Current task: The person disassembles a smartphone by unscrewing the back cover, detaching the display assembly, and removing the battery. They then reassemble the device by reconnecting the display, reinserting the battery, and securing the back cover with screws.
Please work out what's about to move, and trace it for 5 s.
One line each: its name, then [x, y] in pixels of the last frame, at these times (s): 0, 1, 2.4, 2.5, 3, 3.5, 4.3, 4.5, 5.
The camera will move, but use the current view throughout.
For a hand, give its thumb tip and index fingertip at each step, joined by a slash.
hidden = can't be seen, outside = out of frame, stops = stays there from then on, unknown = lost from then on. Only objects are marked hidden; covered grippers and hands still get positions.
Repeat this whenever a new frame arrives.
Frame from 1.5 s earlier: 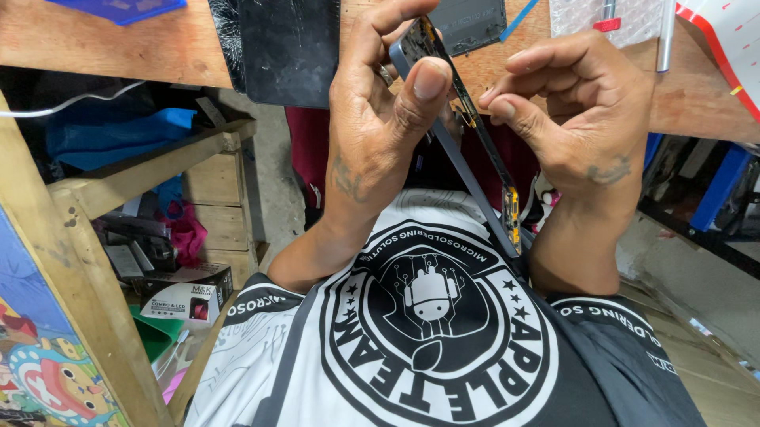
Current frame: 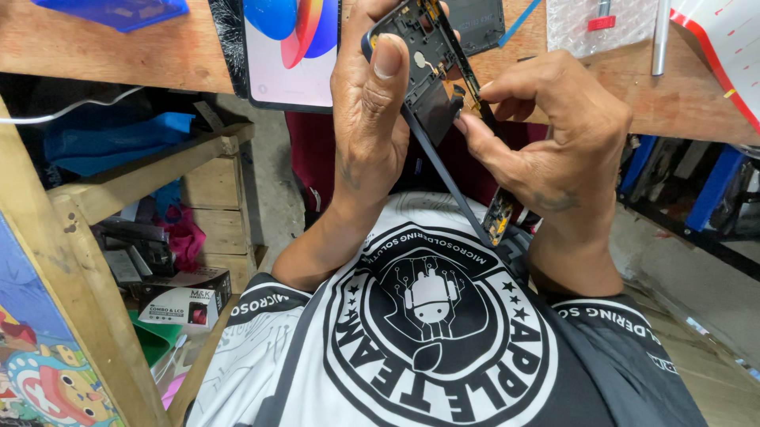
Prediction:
opened blue-gray smartphone frame: [444, 119] [439, 120] [449, 123] [449, 123] [431, 129] [438, 125] stops
left hand: [379, 58]/[417, 15] [386, 90]/[416, 18] [433, 130]/[419, 26] [434, 132]/[420, 28] [361, 108]/[399, 20] [408, 98]/[412, 17] [427, 115]/[418, 37] [431, 112]/[420, 33] [432, 107]/[412, 32]
right hand: [466, 111]/[494, 96] [468, 101]/[496, 98] [470, 95]/[492, 107] [474, 95]/[492, 105] [497, 119]/[514, 100] [461, 114]/[485, 102] [465, 98]/[485, 103] [467, 97]/[484, 104] [464, 106]/[488, 102]

